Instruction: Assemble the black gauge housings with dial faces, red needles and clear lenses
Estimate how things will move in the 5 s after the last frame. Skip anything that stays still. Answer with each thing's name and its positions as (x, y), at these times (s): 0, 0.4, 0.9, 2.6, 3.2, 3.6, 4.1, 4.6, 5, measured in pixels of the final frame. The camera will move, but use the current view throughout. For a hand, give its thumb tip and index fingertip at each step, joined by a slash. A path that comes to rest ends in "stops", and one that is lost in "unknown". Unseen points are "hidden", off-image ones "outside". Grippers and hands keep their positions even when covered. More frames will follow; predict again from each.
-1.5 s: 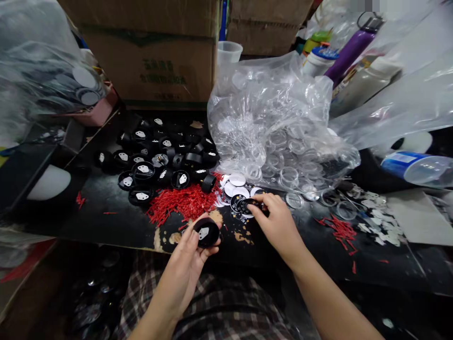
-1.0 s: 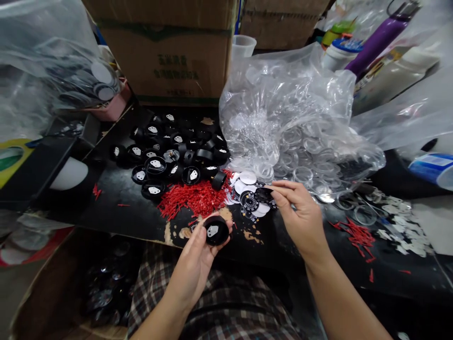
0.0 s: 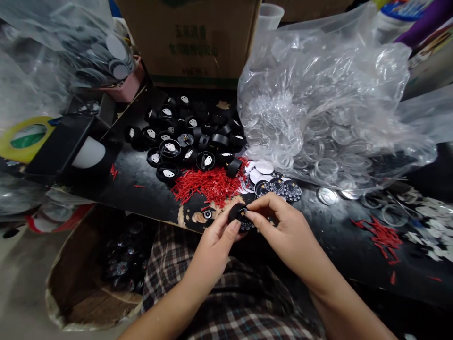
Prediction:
black gauge housing: (239, 217) (239, 223) (202, 216) (200, 210) (222, 194) (189, 206) (208, 209) (217, 207) (232, 207)
black printed dial face: (246, 219) (240, 223) (203, 217) (201, 211) (223, 195) (190, 206) (209, 209) (218, 207) (234, 206)
red gauge needle: hidden hidden hidden (393, 259) (407, 256) hidden hidden hidden hidden
red gauge needle: hidden hidden hidden hidden hidden (247, 208) (238, 200) (239, 209) (234, 211)
left hand: (238, 220)/(241, 201) (243, 225)/(245, 208) (203, 217)/(205, 208) (200, 208)/(204, 201) (223, 195)/(225, 189) (190, 206)/(192, 198) (209, 206)/(213, 198) (217, 208)/(215, 191) (237, 213)/(237, 197)
right hand: (249, 212)/(247, 214) (246, 220)/(246, 215) (230, 198)/(233, 201) (375, 260)/(387, 278) (409, 261)/(407, 263) (254, 213)/(247, 212) (239, 202)/(241, 206) (246, 211)/(244, 215) (243, 213)/(243, 220)

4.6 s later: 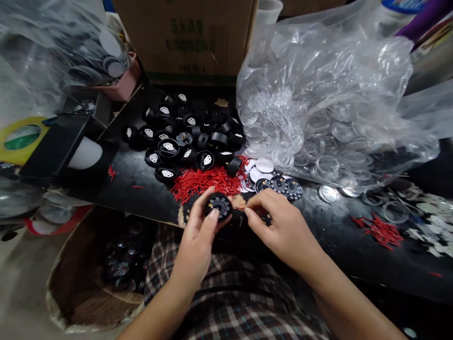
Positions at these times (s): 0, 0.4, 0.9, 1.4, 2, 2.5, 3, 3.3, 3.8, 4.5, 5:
black gauge housing: (217, 207) (232, 207) (235, 212) (235, 212) (238, 208) (242, 207) (247, 208) (246, 208) (248, 206) stops
black printed dial face: (219, 207) (235, 206) (238, 213) (237, 212) (239, 210) (244, 207) (247, 208) (246, 208) (248, 206) stops
red gauge needle: (240, 209) (235, 211) (239, 217) (237, 217) (244, 210) (244, 208) (247, 207) (246, 208) (247, 206) stops
clear round lens: hidden hidden hidden hidden hidden (339, 168) (264, 200) (263, 204) (282, 214) hidden hidden
left hand: (217, 208)/(215, 191) (238, 213)/(238, 197) (240, 218)/(239, 204) (237, 219)/(238, 200) (235, 213)/(234, 200) (237, 207)/(237, 193) (238, 203)/(251, 200) (238, 204)/(250, 201) (238, 203)/(249, 202) (243, 202)/(252, 201) (243, 202)/(251, 198)
right hand: (247, 210)/(245, 215) (244, 213)/(244, 220) (247, 217)/(247, 226) (247, 221)/(247, 228) (252, 210)/(250, 215) (333, 164)/(327, 158) (275, 197)/(265, 185) (274, 200)/(263, 188) (297, 210)/(287, 199) (358, 264)/(334, 255) (325, 199)/(324, 204)

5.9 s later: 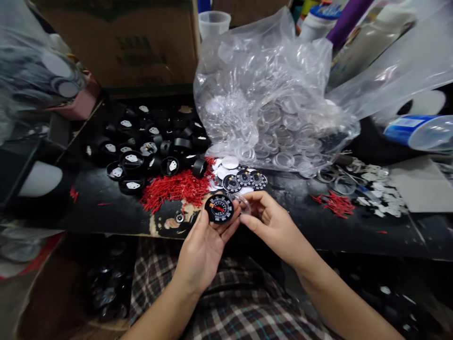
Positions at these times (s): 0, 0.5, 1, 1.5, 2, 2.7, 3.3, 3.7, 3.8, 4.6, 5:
black gauge housing: (219, 209) (202, 208) (210, 209) (210, 211) (214, 210) (223, 209) (222, 209) (221, 213) (223, 215) (198, 231) hidden
black printed dial face: (219, 209) (203, 208) (211, 209) (211, 211) (214, 210) (223, 209) (222, 209) hidden hidden hidden hidden
red gauge needle: (219, 209) (202, 208) (210, 209) (211, 210) (214, 210) (222, 209) (222, 209) hidden hidden hidden hidden
clear round lens: (242, 205) (246, 208) (308, 272) hidden hidden hidden hidden hidden hidden hidden hidden
clear round lens: hidden hidden hidden (280, 158) (258, 183) (242, 200) (242, 200) (223, 211) (225, 214) (199, 229) hidden
left hand: (206, 208)/(224, 200) (189, 207)/(206, 200) (202, 202)/(214, 200) (202, 205)/(212, 199) (202, 206)/(213, 198) (212, 207)/(223, 201) (214, 206)/(224, 200) (225, 216)/(224, 197) (230, 220)/(228, 200) (198, 244)/(199, 221) (130, 208)/(110, 194)
right hand: (241, 214)/(240, 203) (256, 209)/(249, 196) (319, 280)/(305, 267) (279, 160)/(279, 149) (269, 177)/(259, 170) (252, 193)/(244, 184) (249, 196)/(240, 186) (225, 202)/(221, 202) (223, 196)/(227, 208) (204, 208)/(208, 220) (182, 239)/(183, 248)

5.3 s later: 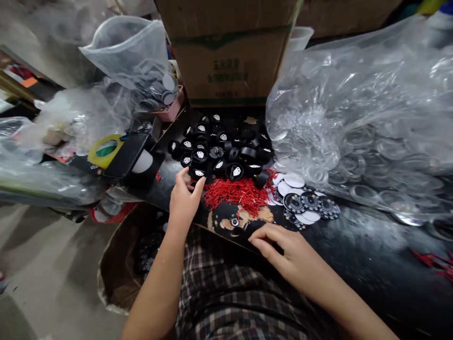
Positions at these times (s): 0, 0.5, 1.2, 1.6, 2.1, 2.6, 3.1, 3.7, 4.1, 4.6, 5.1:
black gauge housing: (198, 173) (248, 215) (268, 222) (258, 211) (268, 220) (261, 243) (233, 222) (238, 207) (235, 218) (239, 220) (244, 215)
black printed dial face: hidden (318, 199) (293, 218) (285, 218) (276, 223) (266, 245) (236, 223) (239, 208) (236, 218) (240, 221) (246, 216)
red gauge needle: hidden hidden hidden hidden hidden hidden hidden (255, 217) (266, 217) stops
left hand: (204, 179)/(190, 167) (239, 216)/(236, 202) (254, 214)/(268, 207) (249, 209)/(255, 199) (267, 227)/(267, 209) (257, 248)/(262, 226) (233, 223)/(233, 214) (239, 208)/(236, 199) (238, 220)/(240, 212) (241, 221)/(242, 212) (243, 216)/(243, 201)
right hand: (254, 240)/(252, 250) (266, 226)/(256, 211) (296, 216)/(284, 198) (287, 216)/(278, 210) (278, 217)/(282, 217) (278, 240)/(275, 235) (270, 222)/(266, 222) (261, 218)/(264, 219) (268, 216)/(270, 222) (272, 217)/(273, 222) (272, 222)/(273, 227)

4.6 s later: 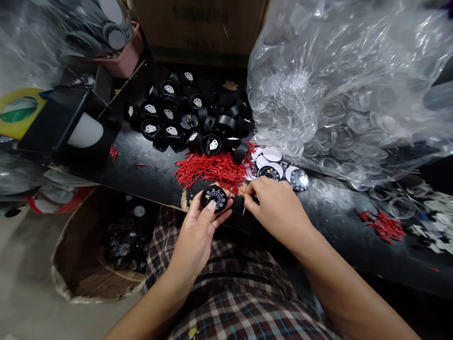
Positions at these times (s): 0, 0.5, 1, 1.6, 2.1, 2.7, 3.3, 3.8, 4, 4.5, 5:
black gauge housing: (214, 199) (219, 193) (238, 194) (239, 198) (241, 192) (252, 199) (259, 191) (262, 198) (267, 202) (260, 208) hidden
black printed dial face: (214, 199) (220, 194) (240, 195) (242, 194) (244, 194) (253, 200) (261, 190) (263, 198) (268, 201) hidden hidden
red gauge needle: (241, 195) (244, 196) (241, 200) hidden hidden (253, 200) (260, 189) (261, 196) (266, 200) hidden hidden
clear round lens: hidden hidden hidden hidden hidden (328, 136) (262, 189) (263, 197) (269, 201) (264, 207) hidden
left hand: (216, 200)/(218, 190) (217, 195)/(217, 178) (241, 201)/(241, 186) (240, 207)/(243, 190) (240, 201)/(238, 184) (243, 194)/(245, 186) (256, 184)/(266, 182) (256, 194)/(267, 191) (262, 201)/(272, 193) (262, 220)/(264, 199) (205, 164)/(197, 145)
right hand: (248, 193)/(249, 198) (248, 198)/(249, 203) (248, 200)/(248, 207) (247, 207)/(251, 220) (249, 198)/(246, 200) (325, 140)/(323, 125) (274, 186)/(262, 176) (280, 191)/(267, 182) (285, 187)/(268, 186) (268, 184)/(267, 206) (234, 201)/(234, 213)

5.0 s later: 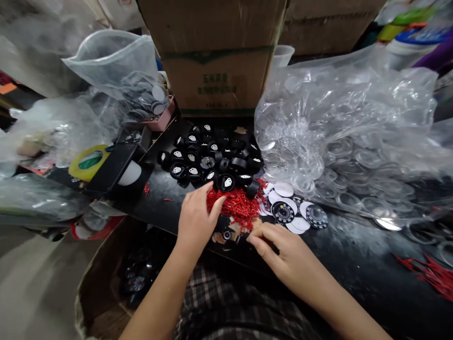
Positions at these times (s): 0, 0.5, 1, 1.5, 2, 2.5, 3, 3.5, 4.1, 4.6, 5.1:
black gauge housing: (227, 182) (243, 222) (246, 239) (260, 226) (265, 235) (261, 245) (232, 233) (242, 227) (251, 226) (246, 222) (243, 224)
black printed dial face: (316, 216) (316, 216) (292, 216) (269, 229) (273, 239) (263, 246) (232, 235) (242, 229) (251, 226) (262, 228) (259, 229)
red gauge needle: hidden hidden hidden hidden hidden hidden (252, 221) (258, 230) (254, 234) (393, 289) outside
left hand: (223, 201)/(215, 183) (248, 228)/(240, 201) (237, 226)/(247, 226) (256, 226)/(259, 212) (266, 238)/(269, 221) (266, 251)/(268, 234) (234, 233)/(234, 224) (240, 226)/(242, 216) (251, 228)/(250, 215) (251, 223)/(254, 216) (249, 226)/(249, 216)
right hand: (250, 238)/(251, 251) (268, 231)/(256, 222) (300, 208)/(295, 207) (278, 223)/(273, 223) (275, 229)/(279, 232) (272, 246)/(267, 235) (258, 219)/(258, 223) (262, 232)/(264, 236) (262, 233)/(264, 242) (405, 296)/(411, 309) outside

